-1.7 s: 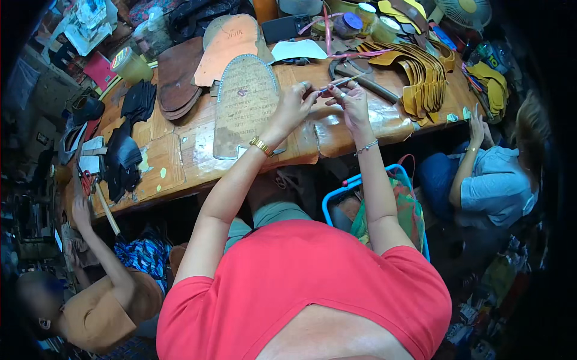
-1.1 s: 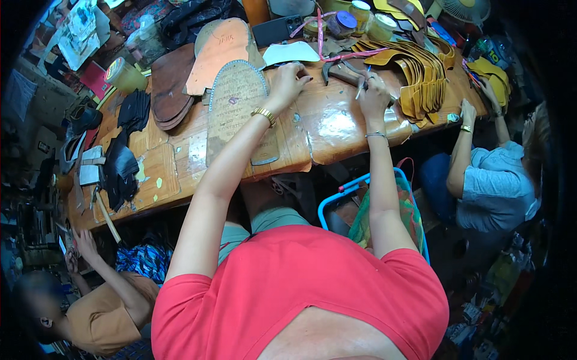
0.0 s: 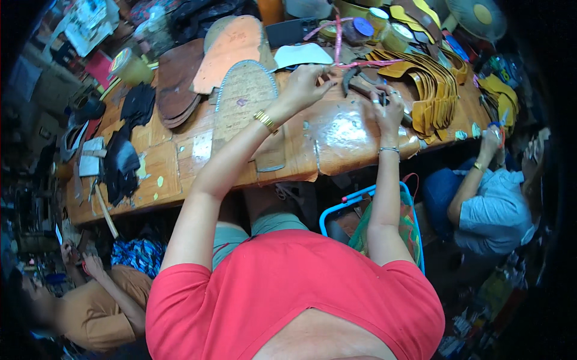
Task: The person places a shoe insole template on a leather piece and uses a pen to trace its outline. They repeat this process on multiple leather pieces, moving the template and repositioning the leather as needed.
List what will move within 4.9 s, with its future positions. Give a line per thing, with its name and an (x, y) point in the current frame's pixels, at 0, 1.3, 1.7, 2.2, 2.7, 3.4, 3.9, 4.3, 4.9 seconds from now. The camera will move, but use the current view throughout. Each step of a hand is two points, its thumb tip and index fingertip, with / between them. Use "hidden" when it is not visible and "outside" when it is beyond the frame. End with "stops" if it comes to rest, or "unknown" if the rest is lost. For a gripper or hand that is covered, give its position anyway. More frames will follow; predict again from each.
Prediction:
thin pen: (382, 97) (286, 91) (321, 102) (319, 103) (318, 103) (330, 103) (345, 107) (339, 108) (337, 107)
tan cardboard template with handwriting: (243, 106) (241, 125) (263, 123) (259, 124) (257, 125) (266, 118) (282, 125) (276, 127) (274, 133)
left hand: (333, 82)/(332, 74) (185, 144)/(173, 119) (204, 99)/(199, 83) (199, 106)/(188, 85) (181, 90)/(184, 79) (192, 117)/(197, 93) (235, 92)/(230, 70) (235, 66)/(209, 54) (233, 64)/(206, 52)
right hand: (372, 93)/(378, 89) (274, 105)/(285, 100) (307, 104)/(318, 100) (305, 104)/(314, 102) (304, 104)/(313, 102) (321, 101)/(332, 101) (334, 104)/(343, 105) (329, 105)/(337, 106) (324, 104)/(330, 103)

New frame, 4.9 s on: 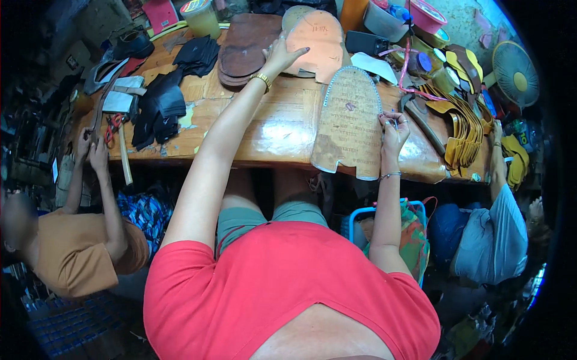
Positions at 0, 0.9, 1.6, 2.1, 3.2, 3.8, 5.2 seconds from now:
thin pen: (390, 121) (389, 120) (398, 130) (444, 214) hidden hidden hidden
tan cardboard template with handwriting: (348, 123) (349, 126) (358, 142) (358, 142) (340, 125) (340, 120) (339, 128)
stack of templates with orange top: (314, 43) (298, 44) (301, 51) (412, 184) hidden hidden hidden
left hand: (309, 51)/(282, 31) (282, 39)/(282, 40) (258, 48)/(262, 31) (371, 203)/(379, 169) (195, 199)/(199, 185) (202, 257)/(173, 254) (180, 241)/(169, 232)
right hand: (380, 115)/(386, 115) (375, 115)/(379, 115) (390, 106)/(383, 102) (423, 194)/(430, 178) (353, 109)/(366, 97) (355, 108)/(364, 92) (360, 111)/(366, 99)

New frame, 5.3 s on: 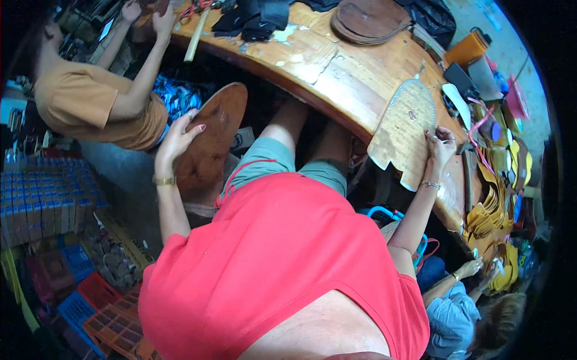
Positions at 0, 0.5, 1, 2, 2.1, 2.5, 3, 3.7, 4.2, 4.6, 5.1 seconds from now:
thin pen: (439, 135) (435, 141) (462, 166) (454, 125) (449, 120) (440, 156) (442, 156) (497, 225) (493, 208) (478, 166) (456, 125)
tan cardboard template with handwriting: (404, 131) (403, 127) (430, 150) (423, 127) (419, 129) (426, 133) (416, 124) (477, 161) (469, 156) (462, 140) (418, 100)
brown leather piece: (209, 144) (343, 81) (373, 101) (388, 97) (389, 97) (390, 96) (390, 85) (376, 93) (380, 99) (390, 96) (381, 84)
left hand: (202, 128)/(198, 112) (349, 58)/(347, 37) (373, 76)/(375, 54) (358, 95)/(369, 68) (360, 95)/(368, 69) (366, 108)/(360, 84) (377, 67)/(391, 61) (419, 88)/(420, 89) (400, 97)/(424, 76) (347, 117)/(375, 75) (363, 122)/(380, 67)
right hand: (429, 130)/(438, 127) (419, 135)/(432, 140) (452, 160)/(461, 167) (460, 110)/(451, 97) (449, 104)/(441, 93) (433, 149)/(446, 158) (435, 152)/(444, 156) (493, 201)/(500, 208) (489, 191)/(496, 196) (487, 159)/(492, 167) (444, 114)/(451, 115)

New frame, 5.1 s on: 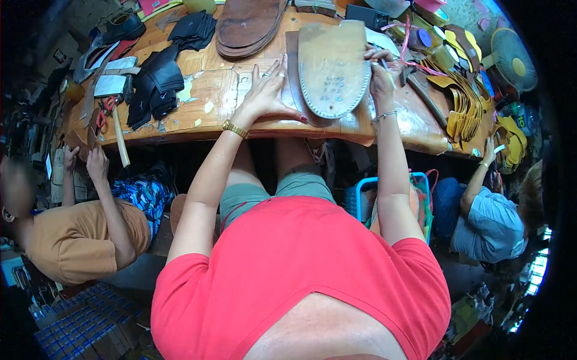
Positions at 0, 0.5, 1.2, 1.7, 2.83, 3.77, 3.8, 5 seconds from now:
thin pen: (383, 63) (373, 86) (362, 94) (362, 92) (362, 94) (363, 95) (363, 95) (367, 68)
tan cardboard template with handwriting: (334, 68) (318, 74) stops
brown leather piece: (294, 76) (316, 34) (316, 34) (316, 34) hidden hidden hidden hidden
right hand: (367, 61)/(373, 58) (359, 85)/(363, 80) (342, 102)/(352, 90) (342, 104)/(353, 92) (339, 109)/(352, 92) (339, 111)/(351, 92) (339, 111)/(352, 92) (362, 68)/(358, 62)

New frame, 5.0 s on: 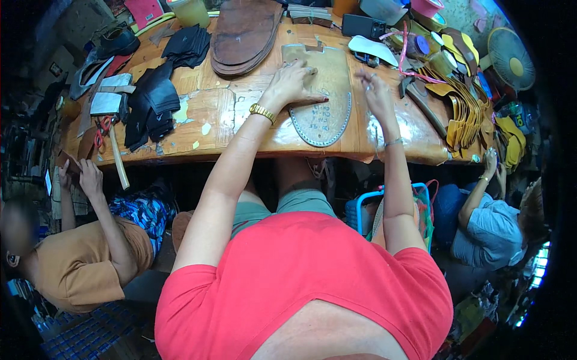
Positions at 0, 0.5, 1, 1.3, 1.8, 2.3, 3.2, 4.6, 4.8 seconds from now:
thin pen: (366, 81) (345, 48) (319, 40) (314, 35) (313, 35) (321, 36) (356, 38) (365, 56) (365, 84)
right hand: (361, 81)/(357, 75) (341, 40)/(336, 42) (311, 41)/(311, 40) (310, 39)/(308, 37) (308, 41)/(307, 39) (319, 45)/(318, 43) (343, 37)/(340, 38) (359, 54)/(355, 56) (360, 80)/(358, 84)

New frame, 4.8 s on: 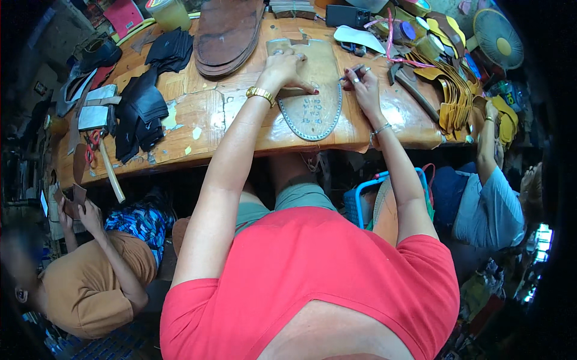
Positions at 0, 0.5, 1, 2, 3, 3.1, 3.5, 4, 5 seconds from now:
thin pen: (353, 74) (350, 79) (354, 80) (352, 86) (345, 91) (349, 90) (353, 93) (385, 83) (350, 98)
right hand: (348, 70)/(346, 74) (345, 75)/(345, 80) (346, 78)/(347, 82) (345, 85)/(344, 89) (340, 92)/(343, 92) (342, 89)/(343, 92) (344, 94)/(345, 95) (380, 79)/(375, 80) (342, 95)/(341, 98)

